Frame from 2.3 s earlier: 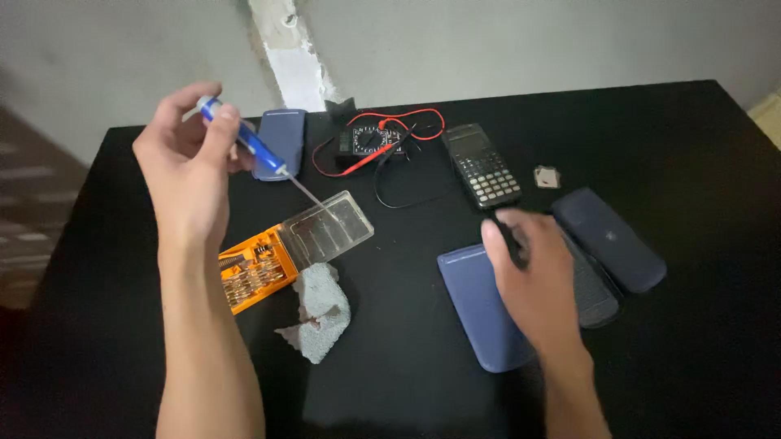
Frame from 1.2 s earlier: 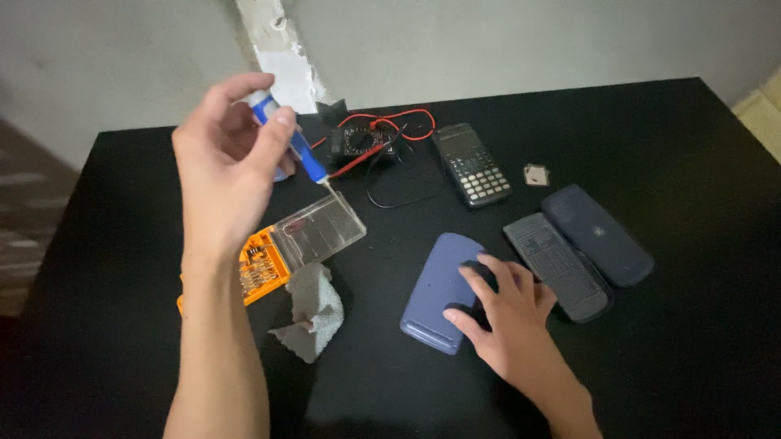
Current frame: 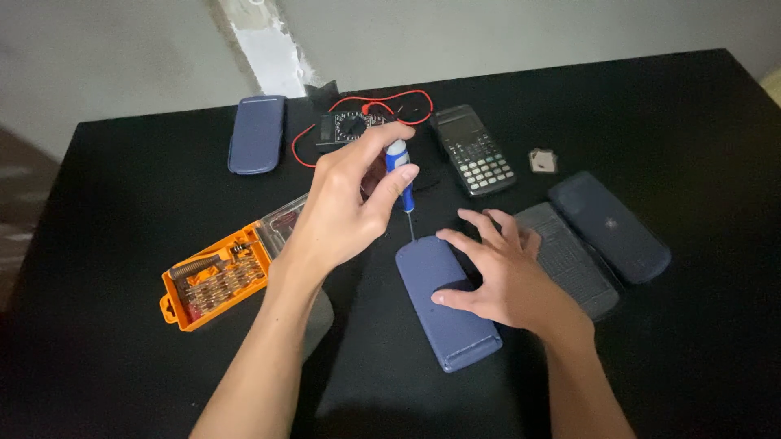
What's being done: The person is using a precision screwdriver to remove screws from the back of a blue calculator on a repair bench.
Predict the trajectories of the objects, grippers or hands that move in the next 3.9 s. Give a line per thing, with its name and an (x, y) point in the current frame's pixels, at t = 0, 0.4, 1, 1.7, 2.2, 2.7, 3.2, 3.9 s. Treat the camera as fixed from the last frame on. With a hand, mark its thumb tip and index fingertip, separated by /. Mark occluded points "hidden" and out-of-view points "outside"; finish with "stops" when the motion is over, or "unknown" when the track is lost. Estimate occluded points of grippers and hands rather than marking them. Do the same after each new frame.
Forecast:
blue precision screwdriver: (405, 193) (402, 196) (408, 198) (415, 201) (418, 210) (416, 219) stops
left hand: (412, 170)/(414, 135) (411, 171)/(411, 138) (418, 172)/(417, 138) (429, 181)/(427, 146) (428, 188)/(421, 168) (420, 198)/(436, 180) (407, 191)/(411, 183) (398, 195)/(401, 192)
right hand: (440, 302)/(439, 242) (439, 302)/(449, 238) (440, 301)/(454, 245) (441, 300)/(453, 243) (438, 216)/(426, 202) (413, 227)/(411, 210) (423, 221)/(414, 207) (416, 230)/(414, 209)

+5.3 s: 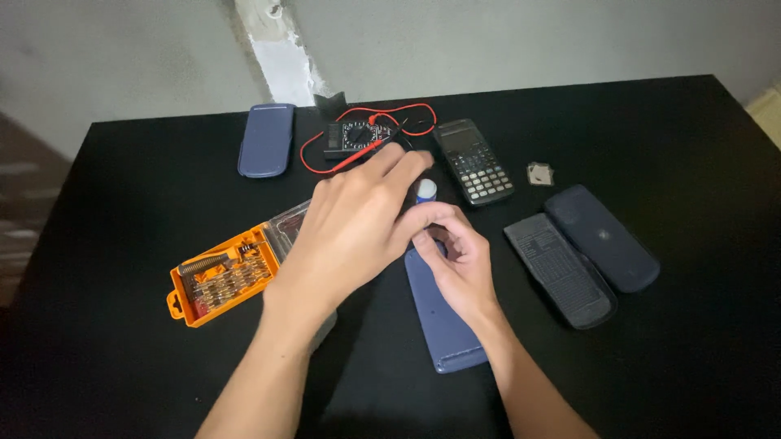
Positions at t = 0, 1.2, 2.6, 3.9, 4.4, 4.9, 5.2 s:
left hand: (451, 205)/(424, 167) (431, 205)/(448, 187) (416, 204)/(441, 192) (444, 203)/(406, 190) (422, 206)/(433, 189) (440, 217)/(433, 174) (419, 204)/(427, 185)
right hand: (416, 230)/(413, 219) (426, 229)/(421, 204) (415, 232)/(415, 212) (414, 235)/(415, 212) (418, 231)/(418, 210) (417, 234)/(417, 222) (417, 232)/(418, 207)

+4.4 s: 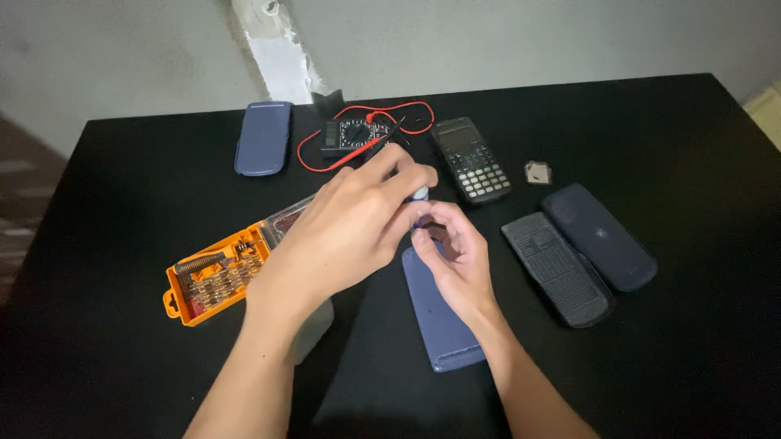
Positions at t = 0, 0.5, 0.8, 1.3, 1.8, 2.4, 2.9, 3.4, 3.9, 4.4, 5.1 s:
left hand: (421, 206)/(432, 189) (439, 217)/(431, 174) (417, 204)/(425, 185) (442, 219)/(423, 170) (433, 205)/(403, 194) (412, 201)/(416, 193) (432, 215)/(430, 171) (439, 209)/(410, 195) (423, 210)/(441, 186) (435, 199)/(402, 193) (329, 167)/(337, 157)
right hand: (416, 231)/(417, 210) (416, 234)/(415, 222) (416, 232)/(416, 207) (415, 233)/(417, 219) (415, 235)/(415, 214) (415, 231)/(412, 212) (418, 231)/(415, 228) (415, 233)/(415, 218) (415, 231)/(414, 216) (417, 231)/(416, 208) (419, 231)/(417, 216)

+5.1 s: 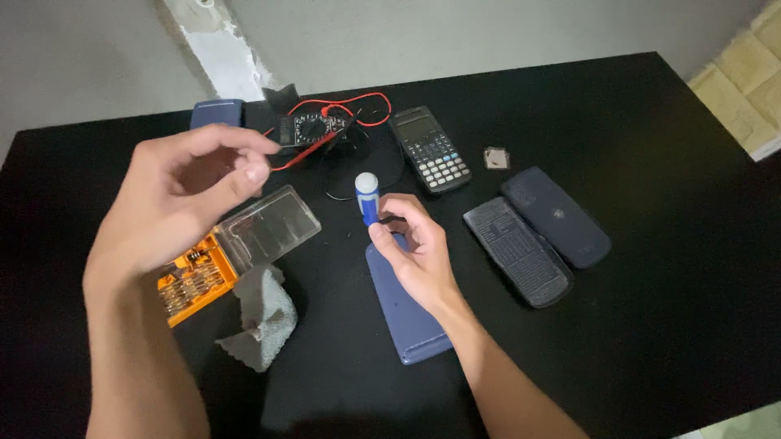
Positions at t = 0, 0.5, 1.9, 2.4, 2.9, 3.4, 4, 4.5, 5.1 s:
blue precision screwdriver: (370, 213) (371, 212) (366, 224) (366, 220) (391, 210) (399, 205) stops
left hand: (265, 167)/(275, 156) (359, 218)/(363, 167) (368, 209)/(372, 182) (365, 204)/(369, 182) (393, 191)/(395, 171) (397, 187)/(407, 150) (401, 191)/(398, 176) (395, 197)/(414, 180) (400, 201)/(408, 166)
right hand: (373, 227)/(371, 211) (372, 226)/(369, 207) (409, 215)/(398, 205) (390, 218)/(377, 217) (402, 209)/(391, 212) (391, 218)/(387, 210) (396, 218)/(393, 199) (394, 216)/(386, 206) (397, 216)/(391, 206)

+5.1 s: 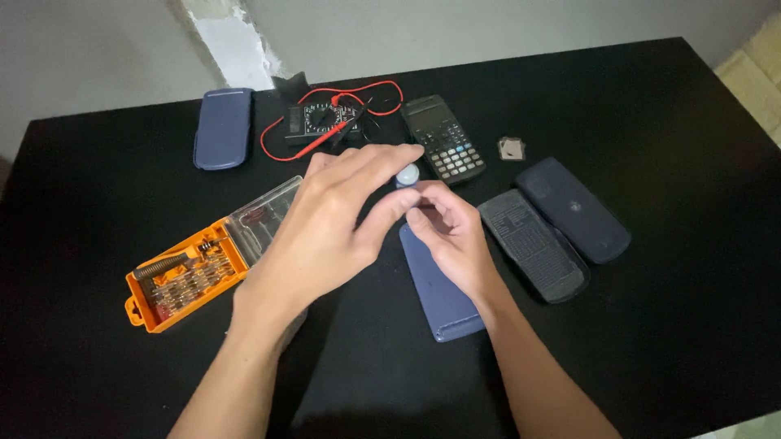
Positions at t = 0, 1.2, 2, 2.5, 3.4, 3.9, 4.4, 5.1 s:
left hand: (414, 194)/(422, 157) (425, 189)/(418, 149) (411, 189)/(435, 148) (413, 194)/(428, 163) (417, 202)/(423, 175) (409, 208)/(422, 174) (408, 208)/(434, 169) (407, 208)/(431, 184)

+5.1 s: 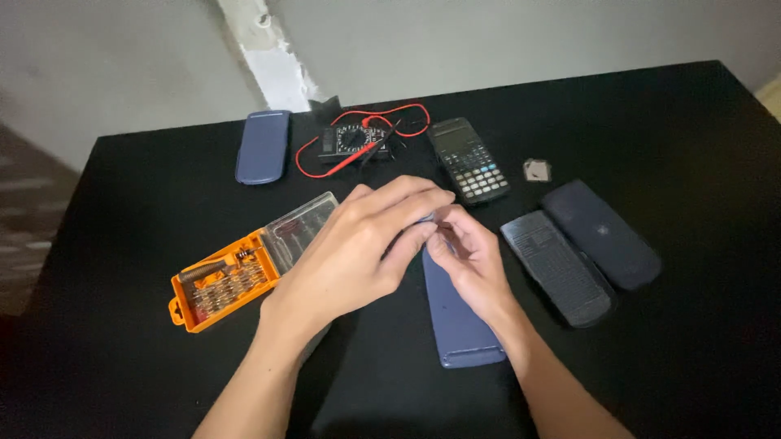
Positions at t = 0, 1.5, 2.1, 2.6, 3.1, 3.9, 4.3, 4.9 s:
left hand: (429, 226)/(452, 204) (432, 225)/(447, 192) (433, 229)/(450, 187) (446, 217)/(428, 198) (435, 215)/(449, 200) (439, 223)/(455, 198) (454, 226)/(423, 204) (450, 222)/(431, 206)

